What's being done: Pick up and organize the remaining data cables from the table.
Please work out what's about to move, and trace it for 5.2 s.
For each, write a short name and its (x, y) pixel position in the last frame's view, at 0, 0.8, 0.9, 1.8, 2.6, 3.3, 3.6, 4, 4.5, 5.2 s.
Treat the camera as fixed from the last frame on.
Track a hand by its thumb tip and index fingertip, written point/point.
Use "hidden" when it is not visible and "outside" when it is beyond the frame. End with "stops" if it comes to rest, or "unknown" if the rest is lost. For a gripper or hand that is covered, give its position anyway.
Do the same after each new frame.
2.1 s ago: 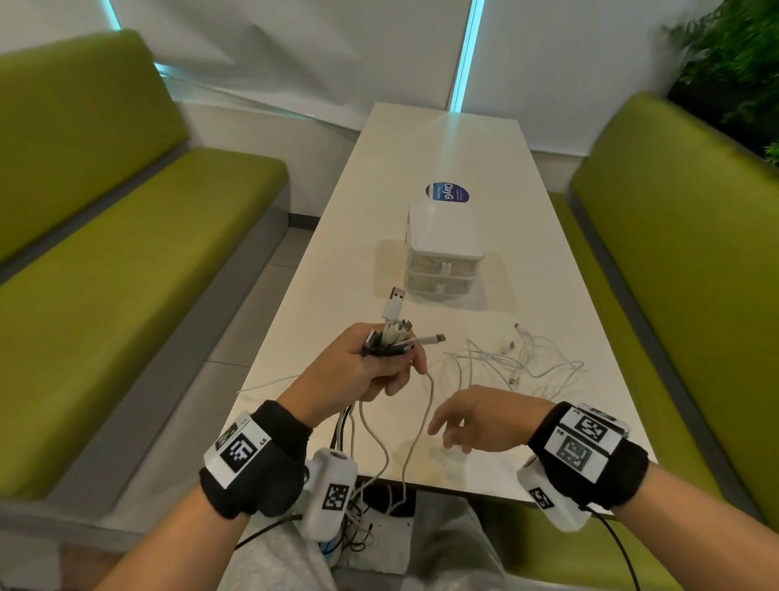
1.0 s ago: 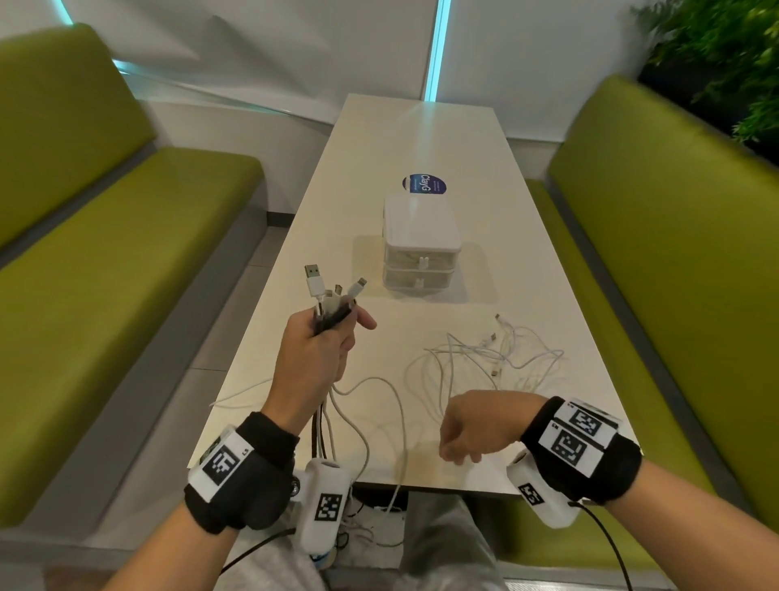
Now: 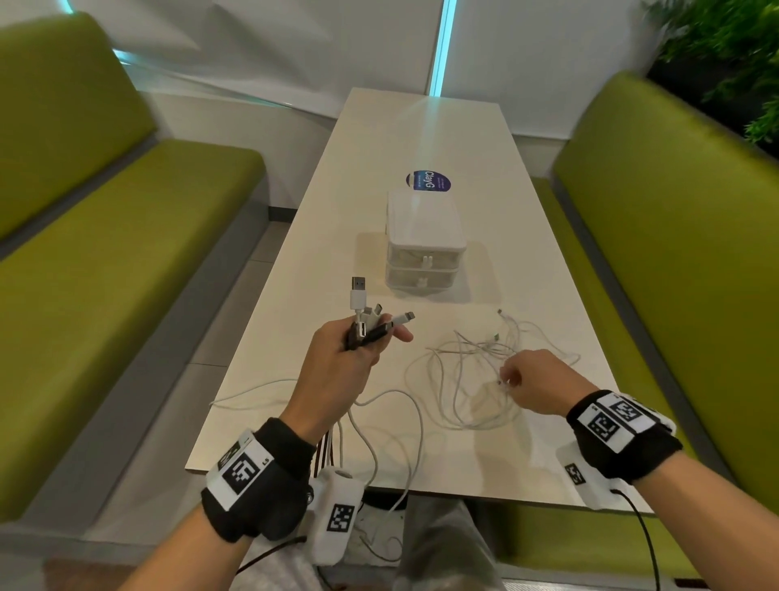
bundle of black and white data cables: (366, 331) (368, 336) (363, 337) (360, 332) (308, 320) (365, 348) (390, 366) (305, 326) (393, 370) (314, 329)
white data cable: (469, 380) (421, 362) (409, 365) (392, 359) (383, 382) (382, 415) (396, 401) (368, 337) (388, 333) (406, 269)
left hand: (382, 322)/(405, 338) (383, 329)/(405, 342) (379, 327)/(401, 344) (377, 327)/(398, 341) (343, 289)/(352, 336) (395, 340)/(405, 348) (411, 360)/(420, 380) (324, 318)/(324, 352) (381, 366)/(411, 310) (316, 332)/(341, 345)
right hand: (513, 382)/(500, 377) (451, 342)/(424, 314) (454, 354)/(426, 347) (431, 334)/(430, 342) (414, 379)/(443, 397) (406, 397)/(443, 405) (402, 399)/(419, 395) (415, 361)/(441, 374) (407, 369)/(410, 379) (478, 292)/(495, 317)

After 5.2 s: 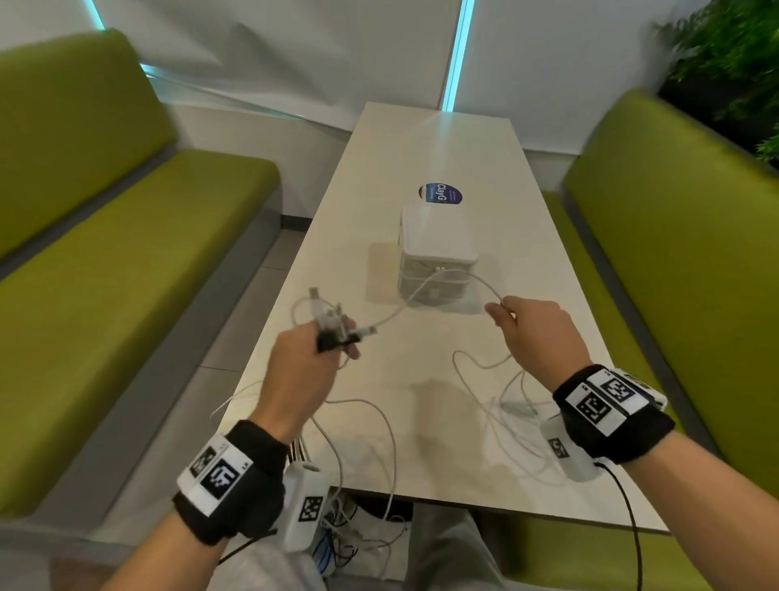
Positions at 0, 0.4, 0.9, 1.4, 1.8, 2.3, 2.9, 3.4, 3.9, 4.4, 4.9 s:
bundle of black and white data cables: (331, 335) (376, 349) (367, 351) (428, 371) (421, 355) (395, 343) (387, 322) (311, 295) (278, 303) (327, 326) (316, 329)
white data cable: (432, 279) (434, 335) (431, 333) (434, 305) (440, 275) (444, 322) (411, 379) (405, 319) (395, 358) (404, 389) (392, 426)
left hand: (333, 338)/(357, 351) (387, 351)/(409, 348) (387, 345)/(406, 349) (425, 372)/(436, 366) (402, 354)/(410, 356) (390, 347)/(405, 337) (398, 322)/(424, 320) (339, 274)/(358, 277) (314, 273)/(361, 272) (371, 310)/(382, 367) (365, 316)/(389, 375)
right hand: (491, 303)/(507, 328) (484, 286)/(474, 280) (482, 289)/(470, 311) (463, 288)/(458, 316) (491, 267)/(466, 280) (536, 230)/(492, 252) (408, 365)/(401, 369) (430, 351)/(426, 324) (434, 363)/(419, 345) (428, 365)/(418, 381) (417, 408)/(396, 371)

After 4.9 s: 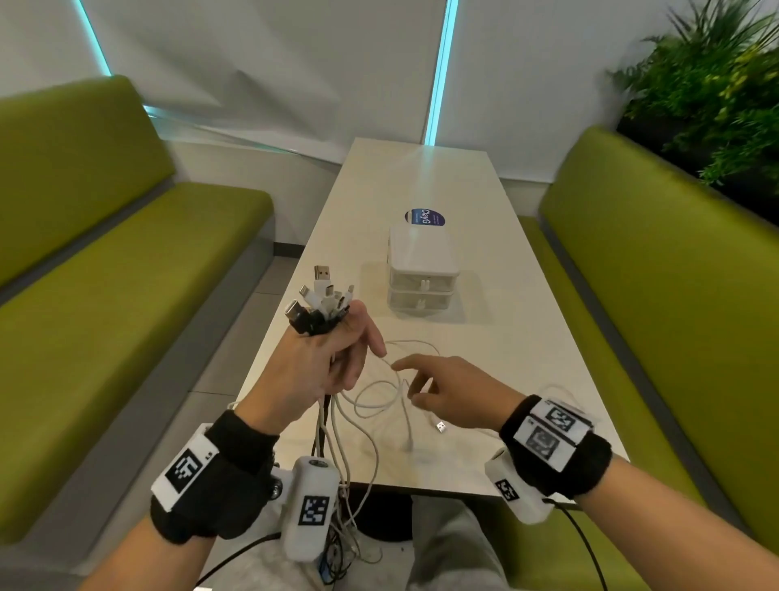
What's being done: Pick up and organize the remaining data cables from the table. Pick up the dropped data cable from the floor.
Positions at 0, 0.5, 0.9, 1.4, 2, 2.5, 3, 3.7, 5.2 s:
bundle of black and white data cables: (320, 314) (330, 321) (312, 327) (319, 315) (338, 326) (352, 332) (393, 348) (352, 330) (84, 191)
white data cable: (383, 392) (370, 440) (362, 480) (377, 469) (397, 470) (430, 502) (438, 519) (428, 534) hidden
white data cable: (487, 433) (487, 433) (487, 433) (487, 433) (487, 433) (510, 419) (454, 419) (471, 425) hidden
left hand: (360, 304)/(380, 351) (376, 311)/(392, 359) (363, 316)/(375, 372) (363, 308)/(383, 360) (378, 319)/(396, 367) (391, 317)/(424, 365) (407, 345)/(421, 356) (364, 325)/(372, 361) (8, 118)/outside
right hand: (406, 398)/(387, 367) (384, 533)/(370, 533) (417, 510)/(385, 523) (431, 537)/(426, 542) (388, 477)/(370, 466) (422, 421)/(430, 410) (412, 355)/(411, 355) (392, 427)/(388, 428) (120, 402)/(132, 417)

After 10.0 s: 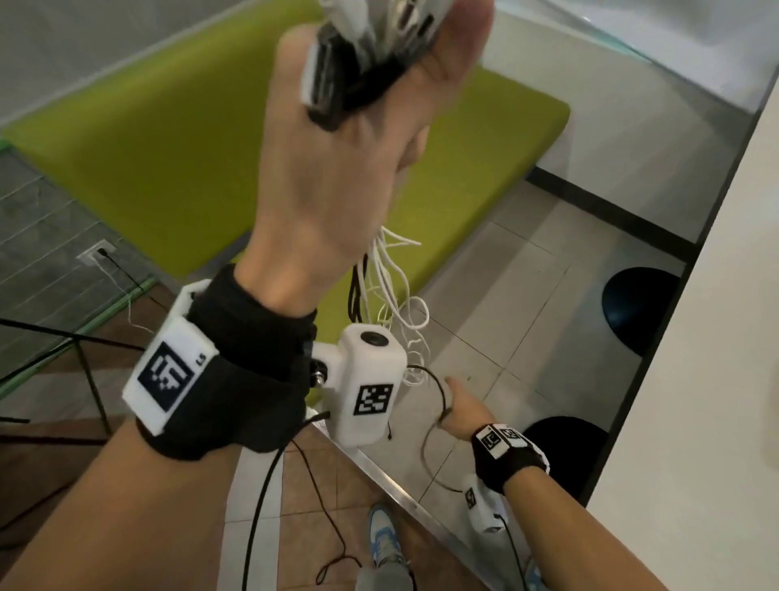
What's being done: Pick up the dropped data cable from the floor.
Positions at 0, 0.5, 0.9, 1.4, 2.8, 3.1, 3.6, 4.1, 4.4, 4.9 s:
bundle of black and white data cables: hidden (387, 107) (444, 149) (430, 169) (437, 200) (421, 185) (432, 241) (401, 235) (382, 258) (400, 256)

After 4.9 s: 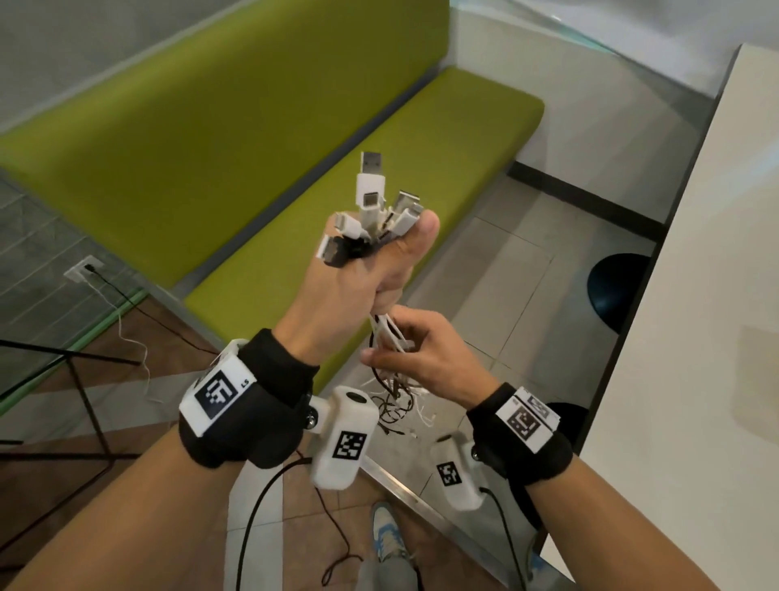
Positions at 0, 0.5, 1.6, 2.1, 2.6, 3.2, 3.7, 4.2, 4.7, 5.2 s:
bundle of black and white data cables: (369, 235) (399, 237) (362, 202) (365, 203) (379, 223) (400, 213) (404, 221) (386, 198) (375, 195) (360, 195)
left hand: (443, 215)/(389, 263) (477, 220)/(396, 270) (424, 173)/(353, 233) (440, 198)/(365, 234) (452, 224)/(394, 253) (457, 191)/(382, 229) (446, 200)/(378, 242) (433, 167)/(369, 209) (419, 165)/(359, 207) (406, 165)/(336, 210)
right hand: (361, 354)/(389, 354) (378, 379)/(389, 391) (448, 421)/(434, 417) (463, 330)/(453, 299) (345, 408)/(334, 380) (389, 434)/(379, 401) (403, 408)/(388, 407) (409, 403)/(384, 376) (407, 401)/(395, 402) (397, 393)/(409, 399)

